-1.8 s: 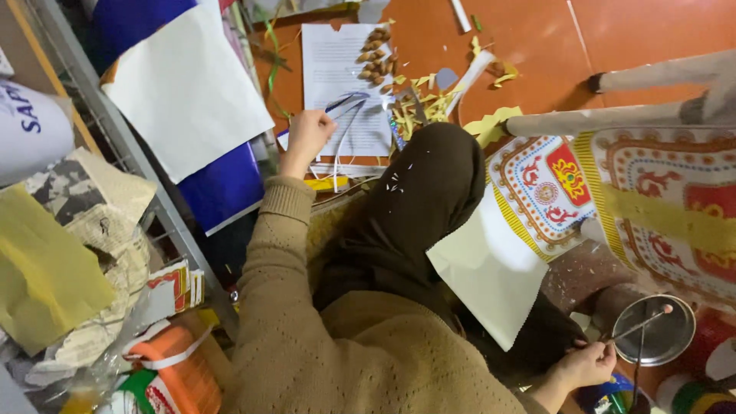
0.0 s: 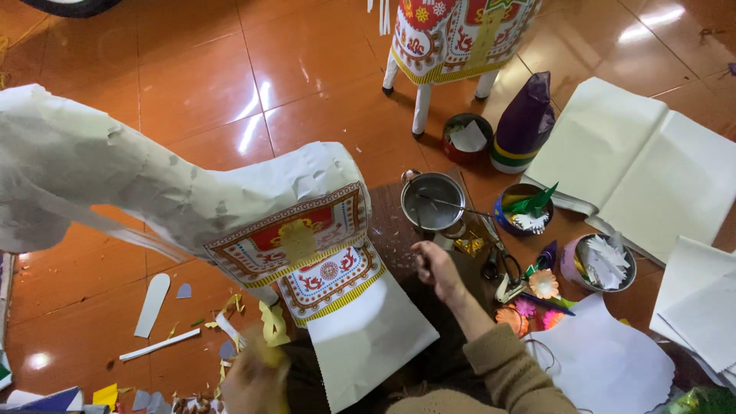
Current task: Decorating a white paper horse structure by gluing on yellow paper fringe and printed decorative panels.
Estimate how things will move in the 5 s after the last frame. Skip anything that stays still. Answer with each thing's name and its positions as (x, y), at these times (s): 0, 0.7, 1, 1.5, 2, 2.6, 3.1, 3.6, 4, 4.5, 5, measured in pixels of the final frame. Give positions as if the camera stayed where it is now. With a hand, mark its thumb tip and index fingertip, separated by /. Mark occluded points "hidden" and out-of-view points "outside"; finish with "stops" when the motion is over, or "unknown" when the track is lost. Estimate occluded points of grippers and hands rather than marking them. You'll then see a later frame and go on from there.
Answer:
thin glue brush: (420, 232) (425, 214) (427, 214) (435, 207) (428, 219) (435, 215) (435, 214) (434, 213) (434, 213) (459, 230) (447, 260)
yellow paper fringe strip: (271, 366) (392, 283) (395, 280) (400, 277) (391, 277) (394, 280) (396, 283) (396, 283) (397, 285) (414, 254) (406, 241)
left hand: (285, 360)/(270, 336) (394, 314)/(394, 301) (393, 322)/(395, 315) (399, 320)/(400, 308) (395, 318)/(391, 305) (398, 321)/(396, 307) (401, 324)/(398, 309) (400, 324)/(398, 311) (402, 325)/(399, 311) (420, 295)/(416, 281) (414, 282)/(406, 267)
right hand: (422, 244)/(413, 251) (405, 249)/(410, 253) (409, 247)/(412, 253) (427, 237)/(423, 232) (424, 245)/(421, 232) (438, 245)/(431, 234) (436, 246)/(431, 234) (435, 246)/(430, 234) (435, 245)/(431, 234) (474, 262)/(462, 260) (476, 287)/(467, 274)

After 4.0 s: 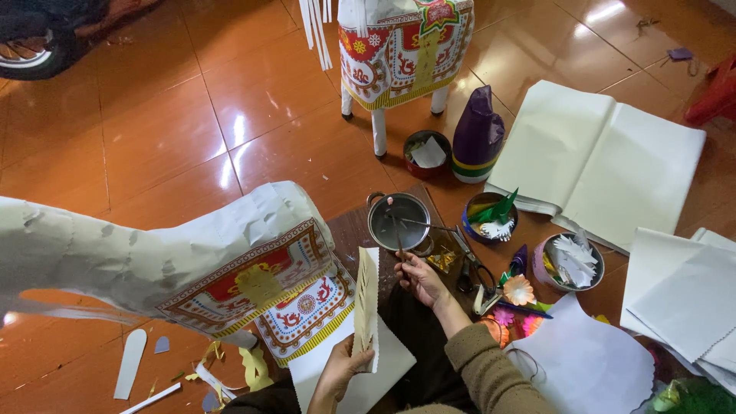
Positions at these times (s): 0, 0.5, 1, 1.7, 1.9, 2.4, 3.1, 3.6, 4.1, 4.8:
thin glue brush: (397, 232) (421, 246) (410, 278) (411, 270) stops
yellow paper fringe strip: (367, 308) (380, 276) (371, 263) (365, 305) stops
left hand: (374, 349)/(373, 334) (388, 316)/(385, 302) (383, 303)/(376, 289) (374, 339)/(372, 328) stops
right hand: (402, 264)/(397, 253) (439, 276)/(428, 275) (440, 302)/(430, 289) (427, 296)/(423, 286) (427, 294)/(425, 288) stops

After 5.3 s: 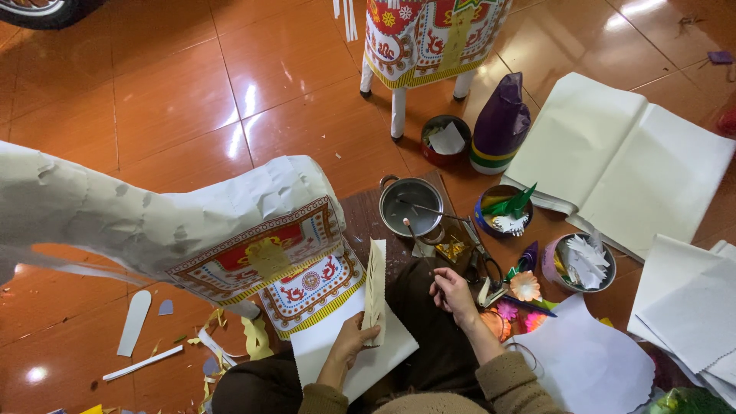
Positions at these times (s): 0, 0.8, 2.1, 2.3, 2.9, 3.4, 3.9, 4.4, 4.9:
thin glue brush: (422, 252) (421, 251) (415, 257) (408, 261) (378, 247) (367, 223) (381, 256) (369, 225) (382, 271)
yellow paper fringe strip: (375, 291) (374, 291) (374, 253) (373, 249) (373, 261) (369, 255) (375, 262) (369, 256) (366, 248)
left hand: (381, 326)/(378, 313) (380, 327)/(378, 314) (387, 284)/(372, 272) (389, 279)/(379, 270) (386, 274)/(377, 269) (379, 280)/(378, 276) stops
right hand: (435, 275)/(432, 275) (435, 275)/(432, 274) (434, 284)/(432, 276) (431, 286)/(425, 272) (395, 260)/(388, 253) (385, 240)/(376, 228) (400, 270)/(390, 258) (386, 246)/(376, 227) (402, 284)/(392, 266)

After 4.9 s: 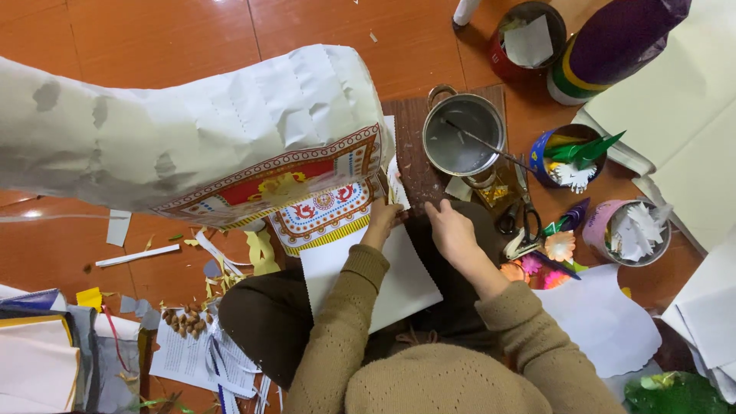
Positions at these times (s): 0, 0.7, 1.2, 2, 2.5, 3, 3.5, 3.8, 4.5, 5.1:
thin glue brush: (416, 209) (427, 205) (447, 225) (472, 161) (449, 175) (442, 171) (418, 191) (411, 188) (405, 144) (406, 213)
left hand: (406, 204)/(398, 198) (404, 189)/(394, 185) (407, 186)/(393, 181) (411, 214)/(395, 188) (394, 187)/(385, 189) (397, 193)/(388, 192) (395, 205)/(395, 208) stops
right hand: (438, 228)/(428, 206) (453, 237)/(440, 218) (471, 252)/(458, 238) (479, 193)/(469, 190) (459, 201)/(455, 192) (455, 205)/(450, 193) (443, 215)/(433, 203) (434, 211)/(423, 201) (425, 181)/(417, 155) (424, 226)/(416, 210)

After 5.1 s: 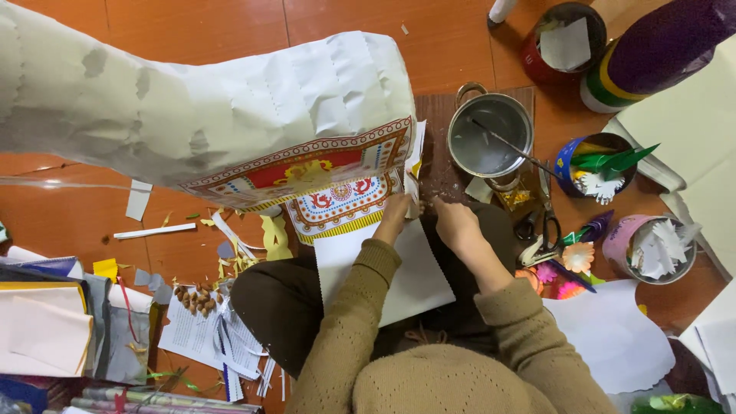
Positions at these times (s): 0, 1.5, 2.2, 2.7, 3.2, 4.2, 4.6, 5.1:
thin glue brush: (424, 204) (457, 220) (482, 211) (504, 141) stops
yellow paper fringe strip: (413, 170) (429, 169) (421, 157) (433, 211) (409, 264) (271, 244) (89, 239) hidden
left hand: (412, 197)/(414, 200) (429, 166)/(429, 167) (419, 154)/(418, 148) (426, 191)/(428, 189) (400, 309)/(401, 235) (184, 264)/(157, 247) outside unknown
right hand: (442, 218)/(434, 202) (491, 274)/(475, 251) (510, 261)/(501, 239) (456, 231)/(440, 228) (417, 278)/(419, 277) (386, 236)/(374, 211) (262, 173)/(222, 127) unknown

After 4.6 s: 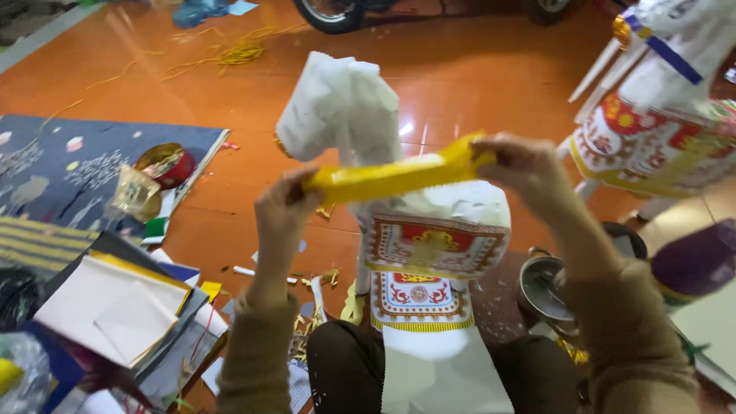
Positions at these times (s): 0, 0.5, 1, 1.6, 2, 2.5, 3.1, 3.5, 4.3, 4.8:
yellow paper fringe strip: (397, 176) (380, 39) (394, 49) (407, 50) (401, 71) (387, 85) (379, 84) (381, 77) stops
left hand: (322, 193)/(315, 169) (299, 52)/(296, 34) (318, 58)/(320, 52) (327, 62)/(327, 58) (328, 63)/(327, 58) (324, 68)/(326, 65) (322, 64)/(324, 60) (327, 59)/(330, 56) stops
right hand: (472, 172)/(470, 152) (458, 24)/(452, 1) (472, 40)/(464, 22) (480, 49)/(478, 34) (470, 87)/(472, 78) (443, 131)/(439, 124) (414, 140)/(412, 134) (407, 140)/(408, 131) (401, 141)/(401, 133) (405, 145)/(413, 132)

